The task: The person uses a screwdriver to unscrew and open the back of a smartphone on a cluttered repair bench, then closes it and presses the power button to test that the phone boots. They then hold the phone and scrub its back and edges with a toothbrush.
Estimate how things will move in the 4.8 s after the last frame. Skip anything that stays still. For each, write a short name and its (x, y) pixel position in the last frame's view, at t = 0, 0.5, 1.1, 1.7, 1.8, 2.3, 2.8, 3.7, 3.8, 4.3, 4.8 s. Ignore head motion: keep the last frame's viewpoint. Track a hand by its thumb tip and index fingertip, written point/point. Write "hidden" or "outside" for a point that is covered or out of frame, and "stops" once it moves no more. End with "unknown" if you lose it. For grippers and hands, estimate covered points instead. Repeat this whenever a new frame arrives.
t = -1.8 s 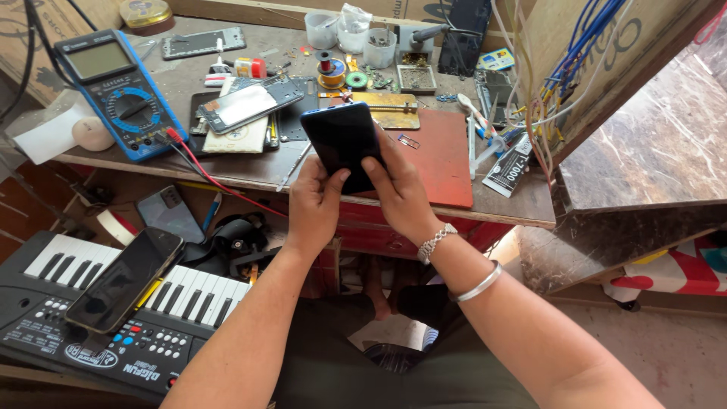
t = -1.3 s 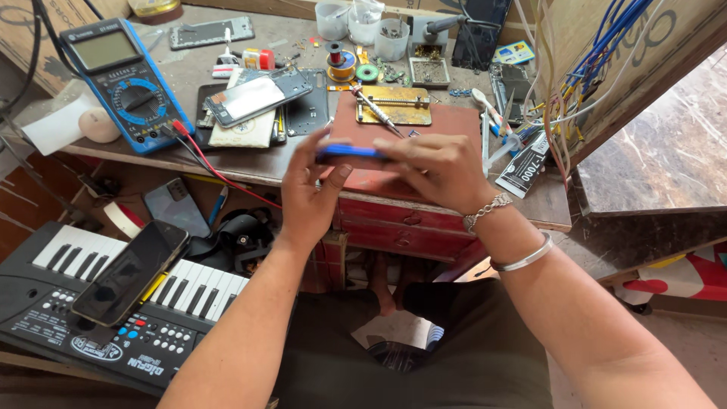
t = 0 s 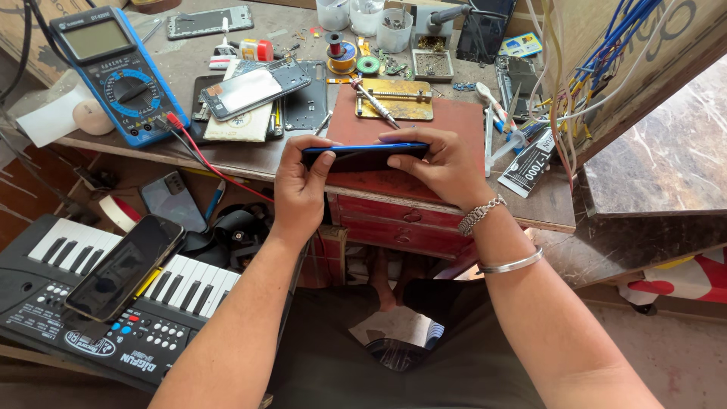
blue smartphone: (363, 156) (362, 155) (375, 136) (387, 151) (384, 149) (349, 130) (334, 120) (353, 134) (360, 136) (345, 138) (345, 140)
SIM card tray: (419, 131) (419, 131) (419, 131) (419, 131) (419, 131) (419, 131) (417, 132) (380, 159) (379, 166) (365, 158) (362, 155)
left hand: (332, 155)/(328, 147) (328, 154)/(323, 146) (339, 160)/(331, 143) (362, 172)/(360, 158) (361, 171)/(360, 156) (342, 158)/(337, 153) (319, 155)/(314, 142) (369, 168)/(365, 148) (377, 174)/(371, 154) (356, 160)/(355, 165) (354, 158)/(354, 164)
right hand: (392, 163)/(385, 139) (390, 161)/(381, 139) (408, 145)/(417, 113) (406, 152)/(405, 129) (401, 154)/(398, 143) (439, 112)/(439, 101) (425, 127)/(431, 113) (402, 158)/(396, 152) (398, 164)/(392, 157) (427, 126)/(430, 119) (417, 133)/(427, 131)

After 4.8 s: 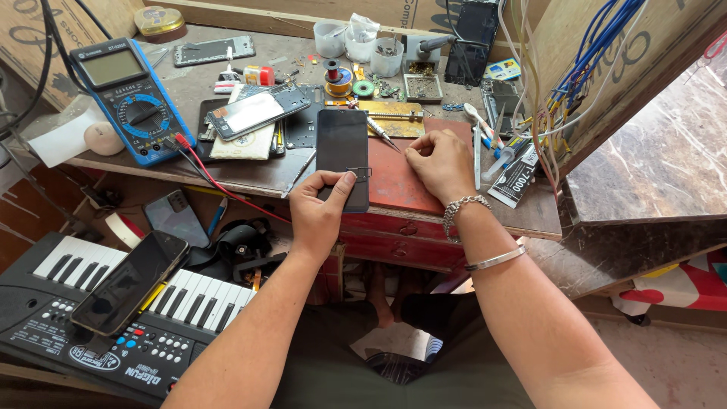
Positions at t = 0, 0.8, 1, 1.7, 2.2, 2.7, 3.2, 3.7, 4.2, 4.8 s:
blue smartphone: (342, 159) (340, 159) (340, 159) (339, 160) (348, 161) (351, 161) (369, 160) (381, 179) stops
SIM card tray: (359, 173) (356, 171) (355, 171) (355, 171) (363, 173) (368, 174) (392, 158) (418, 140) (411, 152) (408, 162)
small white SIM card: (407, 151) hidden hidden (371, 173) hidden hidden hidden hidden hidden hidden
left hand: (351, 176)/(351, 182) (347, 175)/(348, 180) (346, 175)/(348, 180) (346, 175)/(349, 179) (357, 180)/(357, 180) (363, 184)/(360, 182) (367, 189)/(358, 152) (365, 194)/(362, 162) stops
right hand: (409, 152)/(418, 150) (395, 169)/(390, 160) (394, 169)/(390, 159) (375, 174)/(381, 154) (376, 173)/(387, 155) (377, 176)/(375, 164) (407, 157)/(402, 129) (428, 149)/(431, 133) (418, 159)/(420, 142) (415, 168)/(414, 161)

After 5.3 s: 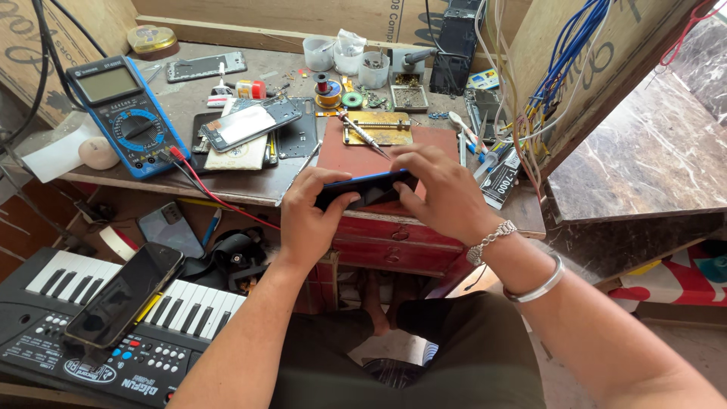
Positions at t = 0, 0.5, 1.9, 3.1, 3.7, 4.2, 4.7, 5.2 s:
blue smartphone: (366, 189) (360, 158) (440, 125) (449, 122) (446, 125) (451, 125) (446, 128) (443, 128)
left hand: (354, 195)/(344, 178) (357, 193)/(332, 186) (355, 203)/(354, 199) (361, 203)/(362, 201) stops
right hand: (401, 190)/(399, 167) (369, 197)/(381, 152) (450, 143)/(448, 117) (432, 175)/(448, 125) (464, 138)/(446, 125) (465, 140)/(449, 120) (448, 160)/(443, 122) (436, 167)/(443, 126)

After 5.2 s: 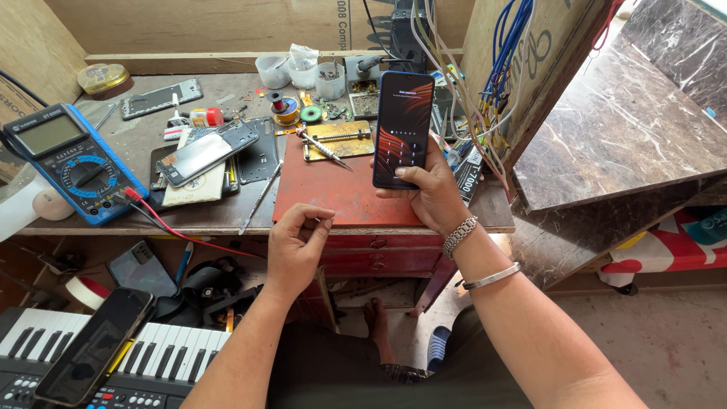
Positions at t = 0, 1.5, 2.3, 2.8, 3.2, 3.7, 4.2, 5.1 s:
right hand: (401, 170)/(403, 128) (413, 157)/(403, 123) (415, 164)/(401, 121) (413, 174)/(399, 124) (418, 146)/(399, 125) (433, 136)/(400, 121) (430, 142)/(399, 123) (426, 147)/(403, 125)

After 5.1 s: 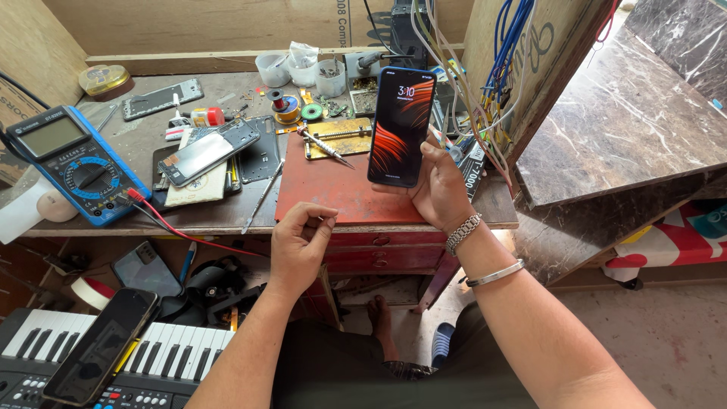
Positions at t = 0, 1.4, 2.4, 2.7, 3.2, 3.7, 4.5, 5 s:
blue smartphone: (402, 127) (417, 137) (417, 139) (419, 137) (543, 183) (376, 284) (387, 272) (401, 275)
left hand: (330, 220)/(333, 217) (329, 218)/(332, 217) (331, 219)/(333, 216) (330, 217)/(332, 215) (268, 190)/(311, 149) (262, 202)/(403, 141) (347, 209)/(382, 175) (422, 297)/(370, 192)
right hand: (427, 145)/(405, 123) (451, 128)/(400, 130) (450, 129)/(392, 137) (446, 128)/(399, 129) (495, 231)/(483, 196) (397, 324)/(387, 285) (395, 300)/(385, 272) (401, 299)/(407, 268)

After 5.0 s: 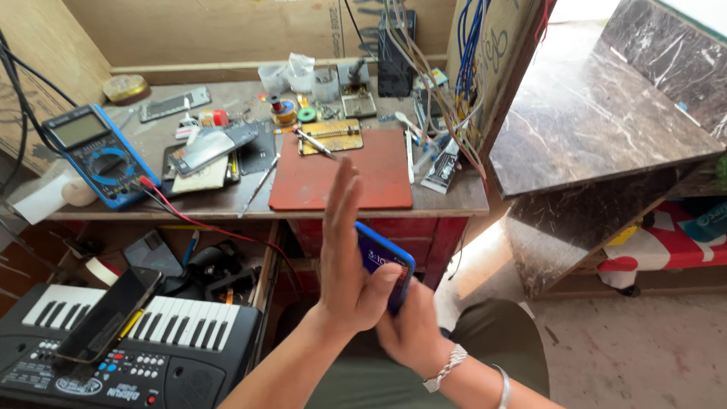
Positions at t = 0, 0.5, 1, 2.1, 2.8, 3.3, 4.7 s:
blue smartphone: (384, 264) (409, 240) (388, 244) (350, 150) (354, 146) (360, 142) (393, 128)
left hand: (384, 263)/(343, 175) (379, 244)/(339, 184) (361, 211)/(352, 178) (341, 229)/(332, 185) (341, 234)/(342, 196) (337, 229)/(339, 198) (336, 229)/(339, 218)
right hand: (384, 285)/(390, 257) (385, 278)/(412, 243) (391, 264)/(397, 225) (352, 167)/(372, 136) (358, 159)/(379, 125) (365, 149)/(371, 130) (415, 127)/(378, 138)

